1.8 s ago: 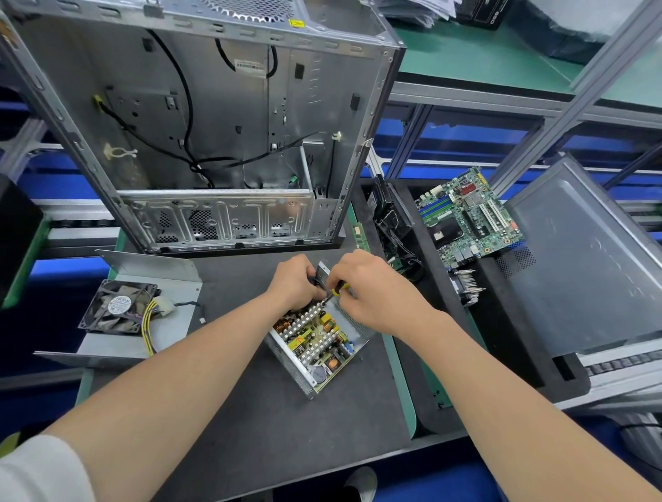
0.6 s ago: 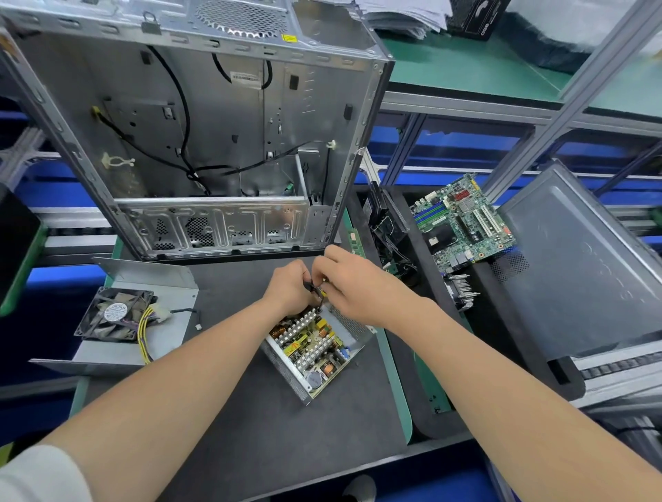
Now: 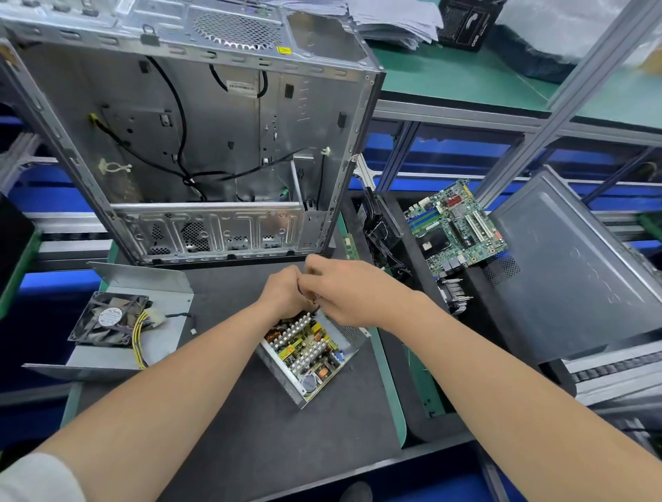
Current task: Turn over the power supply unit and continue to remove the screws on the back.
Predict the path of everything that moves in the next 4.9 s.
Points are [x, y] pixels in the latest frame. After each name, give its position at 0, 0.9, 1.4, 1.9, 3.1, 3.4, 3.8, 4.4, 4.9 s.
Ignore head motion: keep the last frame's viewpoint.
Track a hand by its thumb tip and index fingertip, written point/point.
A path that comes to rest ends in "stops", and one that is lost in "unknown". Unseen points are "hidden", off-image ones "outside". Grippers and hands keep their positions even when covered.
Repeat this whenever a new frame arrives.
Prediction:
left hand: [314, 305]/[307, 287] [312, 307]/[306, 287] [312, 307]/[301, 290] [312, 308]/[304, 293] [315, 310]/[302, 292] [301, 294]/[304, 291] [307, 304]/[304, 290] [314, 310]/[302, 293] [314, 309]/[302, 292]
right hand: [321, 294]/[315, 291] [329, 295]/[317, 292] [316, 273]/[331, 277] [325, 292]/[309, 282] [315, 275]/[332, 277] [315, 303]/[306, 298] [307, 293]/[314, 283] [319, 290]/[324, 281] [324, 295]/[321, 286]

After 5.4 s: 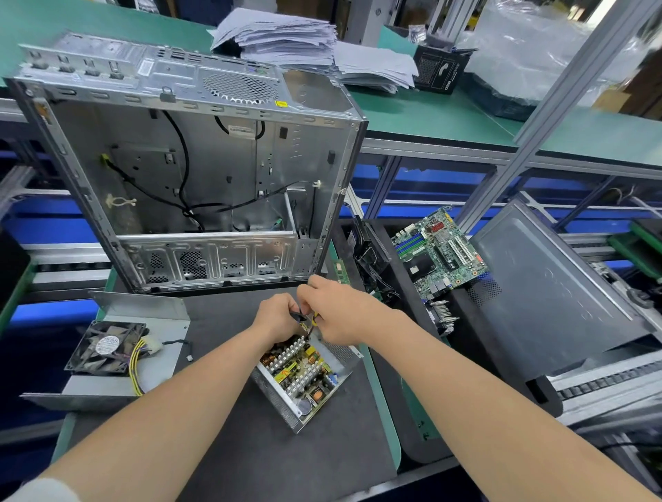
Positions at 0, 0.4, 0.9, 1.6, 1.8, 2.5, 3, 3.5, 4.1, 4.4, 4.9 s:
yellow and black screwdriver: [314, 320] hidden hidden hidden hidden [312, 318] [312, 316] [315, 315] [318, 314] [332, 300] [348, 294]
left hand: [304, 331]/[296, 318] [299, 331]/[295, 319] [300, 328]/[292, 314] [299, 327]/[292, 313] [298, 326]/[292, 313] [303, 331]/[293, 313] [302, 330]/[294, 313] [295, 319]/[294, 312] [293, 321]/[291, 312] [306, 327]/[292, 309] [304, 323]/[289, 301]
right hand: [322, 320]/[312, 310] [306, 306]/[320, 303] [301, 307]/[319, 304] [314, 308]/[312, 304] [302, 302]/[318, 297] [316, 311]/[312, 305] [317, 314]/[312, 308] [305, 303]/[316, 299] [314, 314]/[319, 306] [326, 302]/[321, 293] [337, 297]/[336, 286]

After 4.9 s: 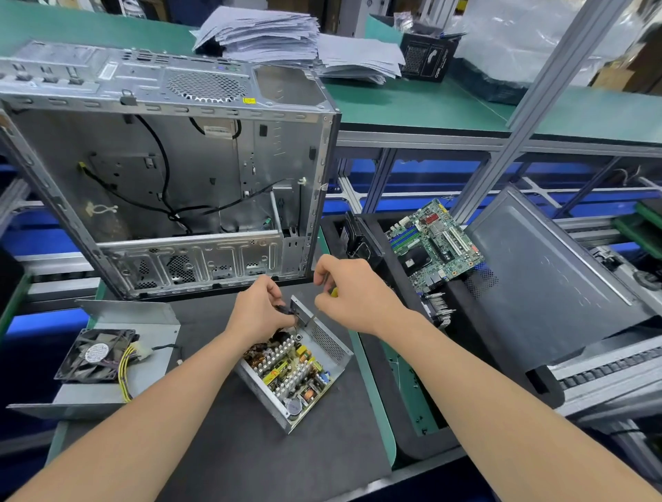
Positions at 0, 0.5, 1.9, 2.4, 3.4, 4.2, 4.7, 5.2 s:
open metal power supply unit: [292, 370] [293, 371] [302, 373] [302, 373] [302, 373] [302, 373] [302, 373] [305, 383]
yellow and black screwdriver: [333, 291] [338, 289] [396, 281] [416, 315] [397, 371] [398, 391] [405, 370] [393, 323]
left hand: [293, 322]/[278, 300] [310, 338]/[283, 306] [307, 297]/[312, 297] [383, 337]/[393, 337] [359, 358]/[364, 337] [359, 358]/[366, 340] [377, 352]/[388, 332] [310, 317]/[303, 327]
right hand: [322, 294]/[320, 284] [328, 294]/[325, 280] [386, 283]/[395, 280] [416, 324]/[407, 313] [399, 381]/[405, 383] [402, 408]/[409, 402] [399, 386]/[403, 384] [383, 331]/[383, 333]

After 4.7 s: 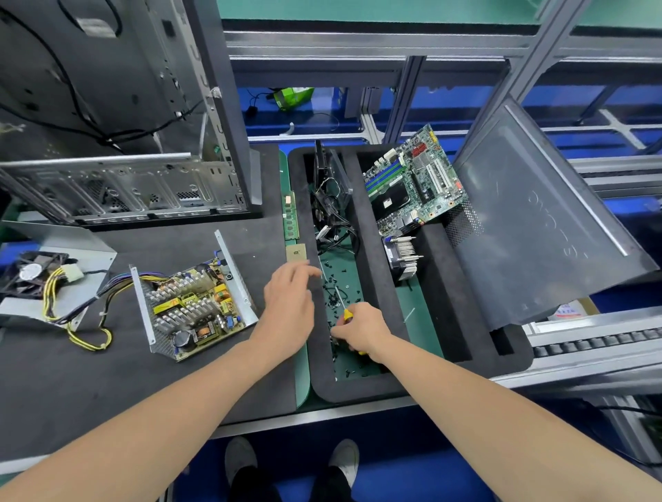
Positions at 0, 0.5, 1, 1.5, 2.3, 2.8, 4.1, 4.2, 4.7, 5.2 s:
open metal power supply unit: [193, 304] [198, 314] [178, 307] [151, 296] [142, 291] [144, 291] [162, 296] stops
yellow and black screwdriver: [348, 315] [329, 264] [304, 241] [238, 220] [221, 220] [219, 221] [216, 212] [212, 211] [203, 211] [209, 212]
left hand: [301, 292]/[318, 272] [230, 250]/[217, 260] [199, 256]/[209, 245] [171, 249]/[189, 247] [170, 244]/[187, 249] [180, 247]/[192, 250] [172, 249]/[193, 248] [173, 248]/[193, 246] [173, 247]/[194, 246] [177, 246]/[199, 246]
right hand: [339, 330]/[343, 329] [317, 272]/[315, 273] [285, 251]/[284, 251] [217, 226]/[220, 234] [204, 226]/[202, 230] [201, 224]/[200, 230] [194, 220]/[195, 227] [191, 224]/[189, 229] [178, 232]/[181, 232] [186, 231]/[190, 235]

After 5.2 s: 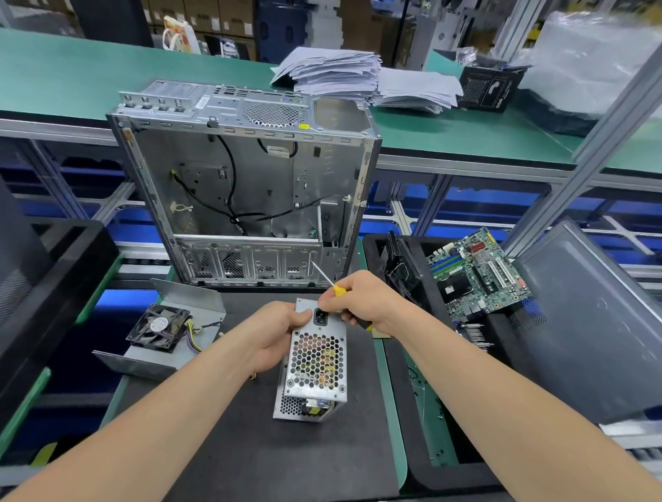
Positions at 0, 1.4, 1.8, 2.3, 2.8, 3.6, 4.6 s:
yellow and black screwdriver: [340, 292] [339, 278] [344, 256] [345, 258] [342, 261] stops
right hand: [319, 306]/[322, 310] [336, 286]/[327, 284] [347, 264]/[345, 255] [339, 270]/[345, 252] [336, 274]/[342, 257] [338, 276]/[340, 256] [334, 276]/[336, 256]

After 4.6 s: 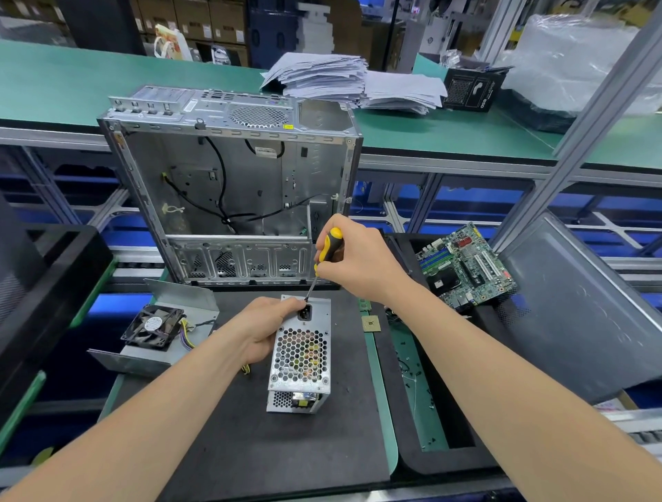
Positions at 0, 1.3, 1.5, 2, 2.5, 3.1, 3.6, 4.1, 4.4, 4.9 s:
yellow and black screwdriver: [324, 255] [307, 263] [310, 263] [302, 266] [303, 264] [314, 263] stops
right hand: [320, 268]/[321, 249] [308, 260]/[298, 256] [300, 260]/[305, 255] [301, 260]/[291, 257] [295, 259]/[295, 250] [291, 244]/[315, 248] [289, 251]/[316, 241] [311, 266]/[304, 267] [292, 244]/[333, 247] [294, 261]/[308, 256]

